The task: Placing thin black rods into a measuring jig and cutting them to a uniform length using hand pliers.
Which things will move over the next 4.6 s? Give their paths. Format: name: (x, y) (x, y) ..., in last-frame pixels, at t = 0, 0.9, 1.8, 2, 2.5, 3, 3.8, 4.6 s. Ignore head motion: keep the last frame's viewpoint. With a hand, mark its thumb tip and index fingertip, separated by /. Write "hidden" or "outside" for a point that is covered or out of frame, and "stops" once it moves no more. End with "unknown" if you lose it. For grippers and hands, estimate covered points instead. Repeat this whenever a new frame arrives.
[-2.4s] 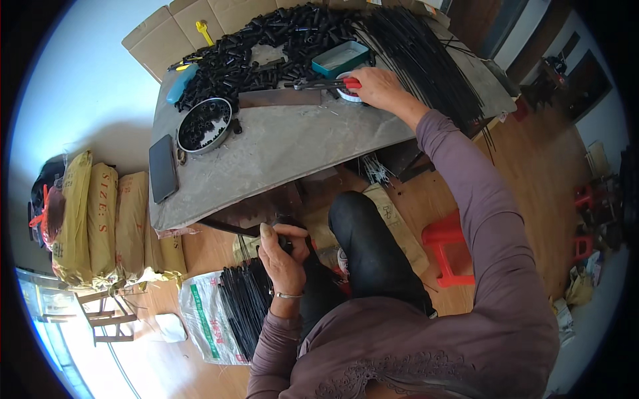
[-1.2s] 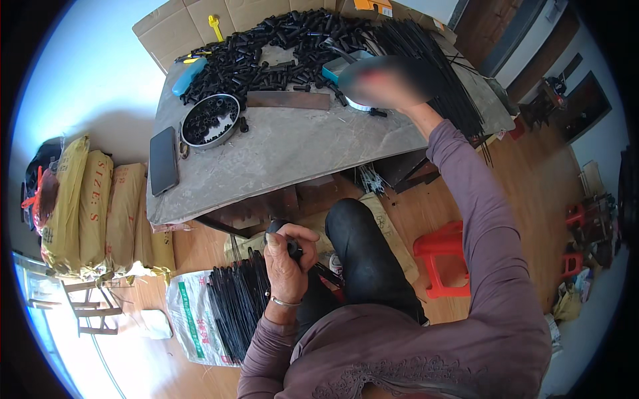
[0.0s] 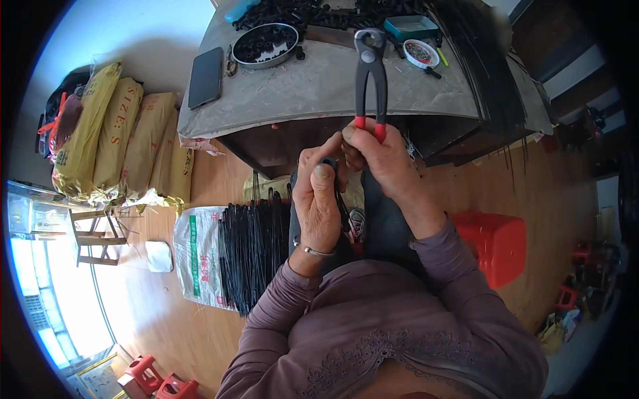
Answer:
red-handled pliers: (370, 95) (336, 123) (345, 134) (320, 172) (368, 210) (381, 198) (400, 189) (361, 92)
black rod bundle with end cap: (340, 204) (325, 230) (329, 232) (323, 237) (306, 193) (320, 190) (340, 178) (191, 250)
left hand: (322, 165)/(338, 138) (289, 175)/(313, 150) (299, 174)/(324, 155) (282, 168)/(316, 162) (272, 149)/(326, 170) (292, 148)/(337, 176) (323, 135)/(353, 170) (154, 186)/(149, 179)
right hand: (347, 132)/(348, 143) (319, 170)/(319, 183) (321, 177)/(324, 177) (322, 205)/(316, 180) (385, 247)/(367, 235) (402, 224)/(404, 220) (429, 221)/(421, 213) (385, 97)/(397, 83)

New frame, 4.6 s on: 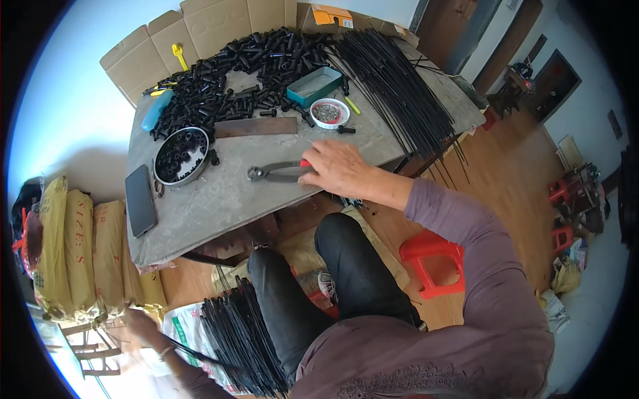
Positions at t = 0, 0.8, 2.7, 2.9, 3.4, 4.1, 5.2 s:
red-handled pliers: (293, 173) (313, 169) stops
black rod bundle with end cap: (185, 349) (259, 319) hidden hidden hidden hidden hidden
bunch of thin black rods: hidden (407, 79) (181, 50) (177, 52) (304, 55) (243, 69) (253, 94)
left hand: (133, 297)/(126, 290) (252, 280)/(254, 287) (211, 25)/(208, 49) (187, 24)/(193, 47) (208, 32)/(232, 73) (245, 38)/(256, 36) (249, 52)/(263, 61)
right hand: (315, 173)/(324, 154) (390, 89)/(394, 83) (221, 130)/(227, 128) (223, 108)/(230, 117) (305, 83)/(319, 102) (382, 117)/(387, 114) (321, 127)/(315, 120)

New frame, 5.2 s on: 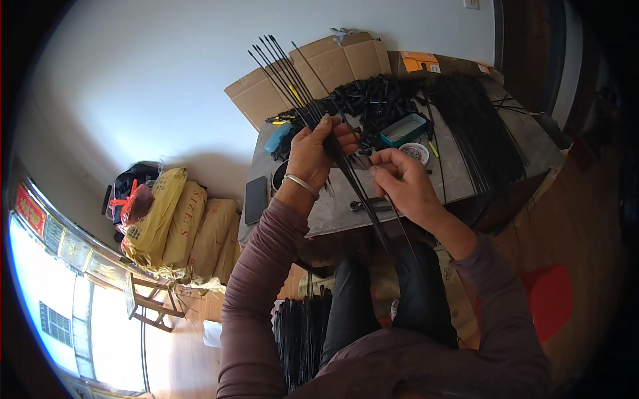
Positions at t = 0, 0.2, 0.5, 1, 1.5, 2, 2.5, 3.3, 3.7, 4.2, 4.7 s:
red-handled pliers: (382, 204) (382, 204) (382, 204) (418, 192) (432, 185) stops
bunch of thin black rods: (332, 145) (339, 147) (323, 145) (319, 156) (305, 178) (354, 197) (353, 198) (351, 183) (347, 181) (348, 185) (352, 186)
left hand: (326, 116)/(338, 121) (336, 119)/(348, 123) (321, 122)/(328, 117) (322, 136)/(330, 128) (310, 184)/(326, 175) (362, 205)/(370, 200) (369, 238)/(368, 198) (351, 167)/(356, 160) (349, 168)/(352, 160) (348, 165)/(354, 157) (352, 164)/(359, 158)
right hand: (372, 170)/(370, 164) (365, 160)/(362, 155) (374, 174)/(371, 168) (415, 200)/(413, 181) (340, 181)/(337, 175) (350, 136)/(335, 132) (336, 185)/(327, 188) (395, 133)/(394, 130) (401, 133)/(401, 133) (379, 148)/(372, 143) (379, 158)/(364, 152)

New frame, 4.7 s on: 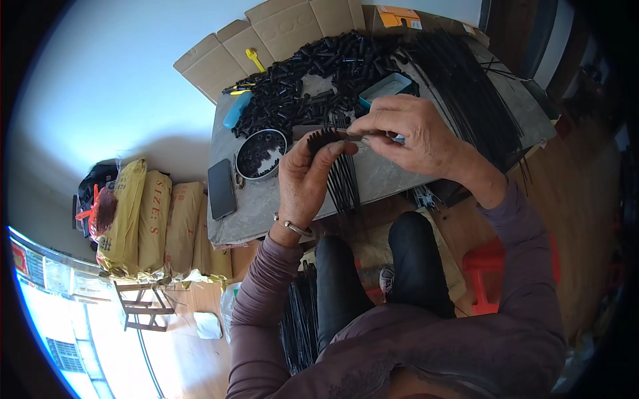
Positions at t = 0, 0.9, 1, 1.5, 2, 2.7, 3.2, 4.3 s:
bunch of thin black rods: (339, 173) (342, 175) (342, 175) (343, 173) (329, 177) (328, 176) (353, 172) (337, 168)
thin silver wire: (357, 136) (356, 131) (355, 133) (344, 127) (321, 128) (308, 130) (343, 125) (355, 200)
left hand: (339, 145)/(346, 135) (345, 148)/(353, 136) (347, 148)/(355, 136) (351, 153)/(355, 136) (340, 160)/(331, 124) (346, 167)/(348, 153) (366, 209)/(356, 164) (357, 219)/(345, 165)
right hand: (373, 135)/(354, 128) (378, 131)/(363, 125) (375, 131)/(362, 127) (369, 122)/(354, 120) (332, 134)/(328, 122) (304, 137)/(296, 128) (368, 75)/(370, 73) (384, 98)/(387, 95)

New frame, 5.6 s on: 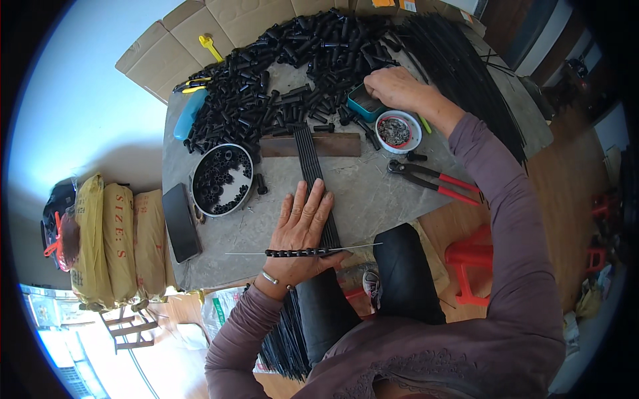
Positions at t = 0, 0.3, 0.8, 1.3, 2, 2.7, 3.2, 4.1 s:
thin silver wire: (303, 252) (299, 249) (305, 242) (334, 240) (367, 257) (368, 248) (371, 245) (369, 239)
right hand: (379, 98)/(375, 94) (380, 95)/(378, 87) (377, 85)/(379, 86) (328, 123)/(323, 120) (340, 127)/(335, 124) (332, 118)/(326, 114) (329, 122)/(330, 118) (335, 124)/(336, 121)

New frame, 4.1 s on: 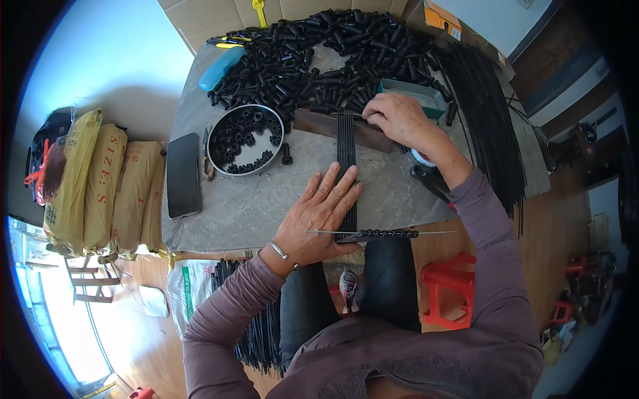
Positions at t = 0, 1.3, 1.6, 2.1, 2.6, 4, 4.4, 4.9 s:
thin silver wire: (381, 232) (354, 277) (344, 274) (347, 271) (354, 270) (371, 268) (375, 267) (380, 265)
left hand: (354, 250)/(360, 184) (337, 238)/(363, 197) (358, 259)/(360, 198) (356, 257)/(359, 196) (338, 237)/(365, 196) (348, 261)/(363, 195) unknown
right hand: (372, 117)/(371, 115) (412, 93)/(410, 89) (413, 93)/(415, 91) (405, 98)/(408, 96) (407, 94)/(409, 93) (378, 121)/(372, 120) (375, 120)/(374, 118) (372, 120)/(369, 116)

